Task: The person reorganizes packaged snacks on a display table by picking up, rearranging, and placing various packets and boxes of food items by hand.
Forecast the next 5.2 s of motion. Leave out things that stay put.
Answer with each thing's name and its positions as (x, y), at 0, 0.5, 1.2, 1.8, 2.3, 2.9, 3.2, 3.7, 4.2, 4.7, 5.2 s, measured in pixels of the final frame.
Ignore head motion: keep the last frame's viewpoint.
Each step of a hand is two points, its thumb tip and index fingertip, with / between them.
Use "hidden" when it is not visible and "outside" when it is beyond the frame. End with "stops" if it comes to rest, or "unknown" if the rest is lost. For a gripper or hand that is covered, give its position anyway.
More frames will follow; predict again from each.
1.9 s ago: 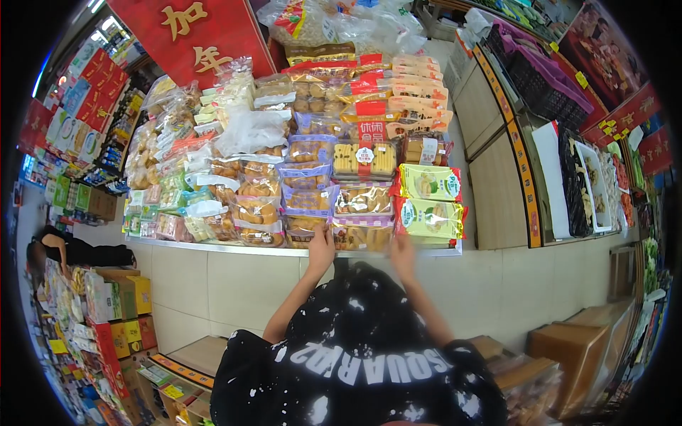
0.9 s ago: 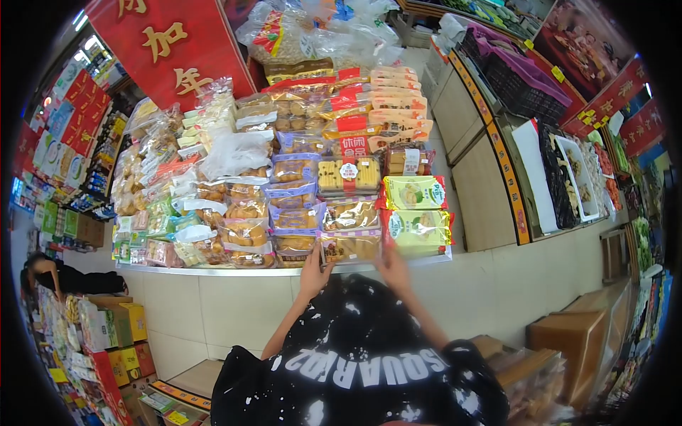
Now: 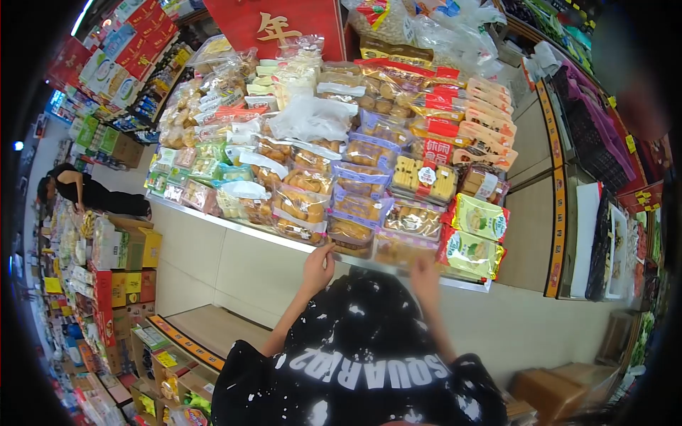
teal and white snack packet: (237, 173) (237, 173) (237, 173) (237, 173) (237, 173) (237, 173) (237, 173) (237, 173) (237, 173) (237, 173) (236, 154)
left hand: (331, 255)/(333, 245) (289, 224)/(287, 214) (241, 225)/(241, 217) (254, 225)/(261, 215) (280, 236)/(278, 218) (281, 240)/(268, 216) (275, 236)/(267, 216) (217, 213)/(215, 208) (226, 196)/(228, 178) (230, 197)/(241, 187) (227, 178)/(234, 163)
right hand: (414, 258)/(417, 257) (362, 217)/(368, 193) (330, 202)/(349, 186) (323, 216)/(335, 211) (308, 213)/(320, 207) (315, 224)/(328, 210) (314, 222)/(326, 210) (301, 234)/(308, 236) (216, 211)/(220, 217) (224, 206)/(223, 210) (230, 209)/(229, 213)

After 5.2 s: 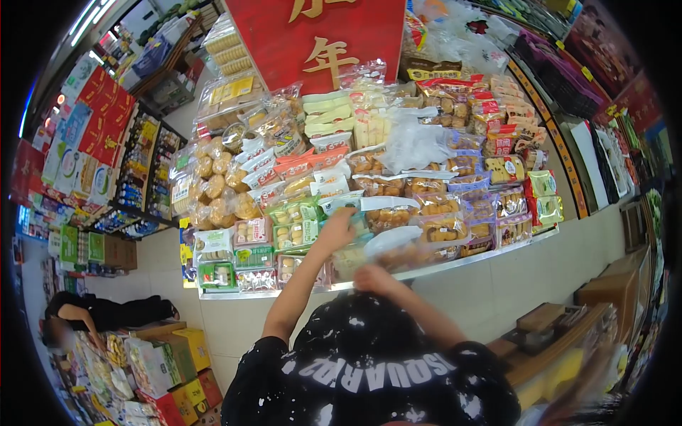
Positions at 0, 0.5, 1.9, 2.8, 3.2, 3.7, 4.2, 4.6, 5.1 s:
left hand: (356, 233)/(357, 214) (359, 238)/(360, 223) (351, 222)/(344, 206) (349, 183)/(348, 184) (361, 254)/(363, 249) (378, 235)/(373, 228) (376, 237)/(365, 226) (361, 293)/(335, 286) (363, 348)/(357, 341)
right hand: (361, 266)/(355, 271) (368, 270)/(362, 275) (368, 272)/(364, 273) (371, 273)/(366, 276) (434, 266)/(430, 267) (447, 254)/(454, 246) (459, 253)/(457, 248) (443, 272)/(441, 270) (385, 304)/(384, 308)

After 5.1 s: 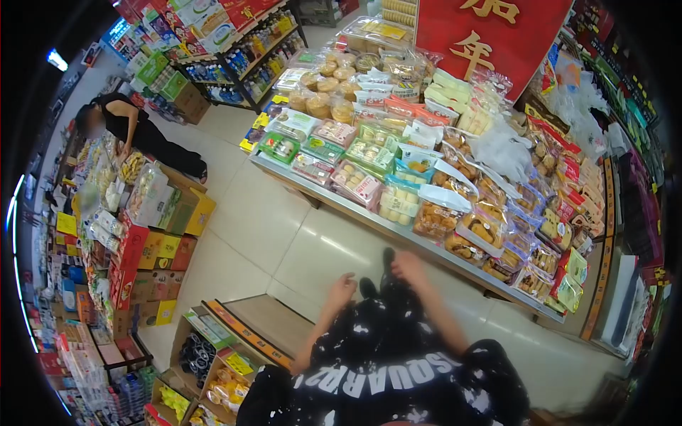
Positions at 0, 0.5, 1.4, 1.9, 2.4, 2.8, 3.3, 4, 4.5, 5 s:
left hand: (354, 282)/(353, 274) (327, 252)/(327, 247) (334, 186)/(334, 182) (327, 183)/(329, 179) (336, 195)/(332, 186) (340, 195)/(337, 189) (338, 194)/(334, 191) (344, 189)/(343, 192) (337, 177)/(333, 171) (334, 180)/(330, 182)
right hand: (403, 252)/(399, 257) (368, 215)/(368, 216) (376, 190)/(373, 194) (381, 196)/(377, 199) (376, 202)/(379, 201) (382, 200)/(382, 199) (380, 202)/(381, 204) (379, 203)/(381, 209) (376, 193)/(380, 196) (380, 191)/(378, 198)

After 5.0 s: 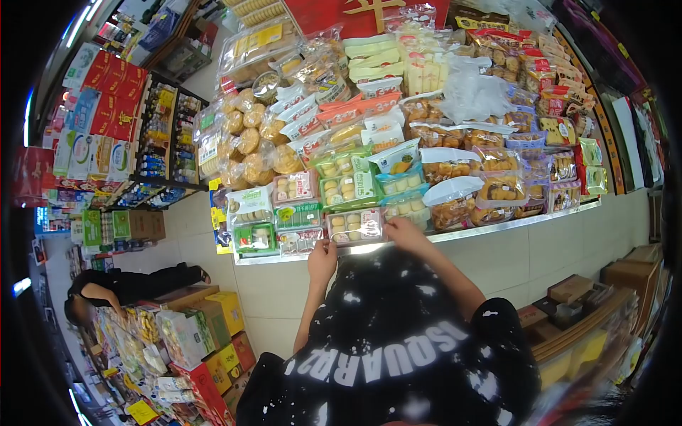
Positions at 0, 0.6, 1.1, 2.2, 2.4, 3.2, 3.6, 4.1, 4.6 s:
pink pack of round cakes: (355, 226) (358, 230) (363, 227) (374, 242) (372, 243) (374, 239) (371, 238) (366, 236) (366, 224)
left hand: (332, 243)/(329, 245) (329, 239)/(328, 237) (336, 232)/(335, 232) (331, 226)/(338, 237) (331, 230)/(341, 239) (344, 236)/(351, 237) (340, 235)/(343, 240) (329, 224)/(339, 227) (329, 205)/(327, 211)
right hand: (385, 227)/(387, 232) (391, 220)/(392, 219) (389, 222)/(384, 221) (405, 220)/(405, 232) (403, 221)/(403, 230) (409, 215)/(408, 224) (407, 217)/(407, 227) (405, 216)/(404, 221) (402, 208)/(405, 211)

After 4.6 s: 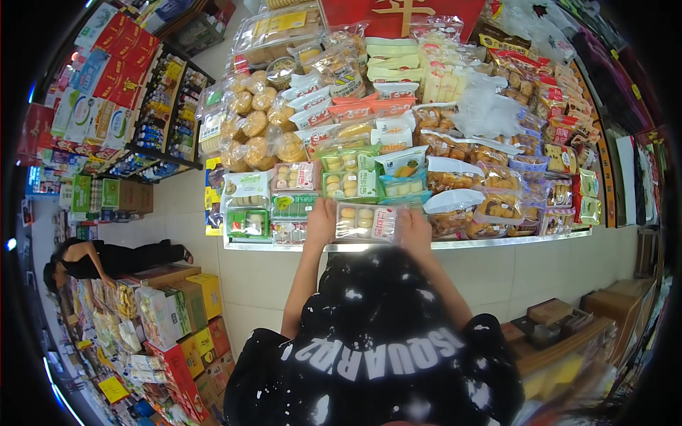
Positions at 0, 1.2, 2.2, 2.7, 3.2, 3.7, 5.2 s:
left hand: (331, 200)/(328, 205) (373, 238)/(367, 209) (372, 233)/(366, 207) (371, 231)/(366, 207) (326, 231)/(324, 215) (243, 193)/(229, 179) (224, 189)/(226, 190)
right hand: (404, 212)/(406, 215) (387, 211)/(389, 213) (392, 206)/(394, 211) (390, 208)/(391, 209) (395, 214)/(392, 211) (296, 214)/(296, 212) (262, 193)/(265, 189)

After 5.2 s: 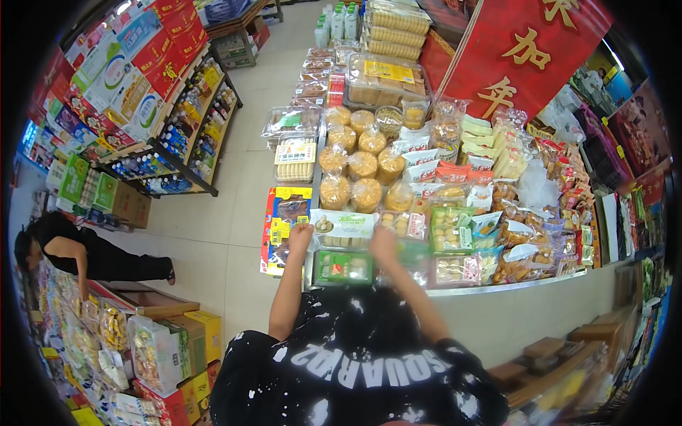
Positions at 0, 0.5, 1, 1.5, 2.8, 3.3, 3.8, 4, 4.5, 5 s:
left hand: (312, 225)/(311, 227) (313, 226)/(311, 227) (309, 227)/(307, 227) (312, 228)/(307, 228) (319, 264)/(321, 266) (320, 268)/(319, 265) (389, 285)/(392, 257) (398, 293)/(410, 258) (411, 293)/(426, 260) (414, 290)/(428, 257)
right hand: (376, 236)/(375, 232) (375, 231)/(375, 232) (377, 230)/(380, 232) (375, 229)/(379, 232) (371, 276)/(372, 271) (388, 278)/(386, 274) (415, 292)/(433, 276) (411, 295)/(434, 280) (427, 293)/(435, 281) (431, 292)/(437, 278)

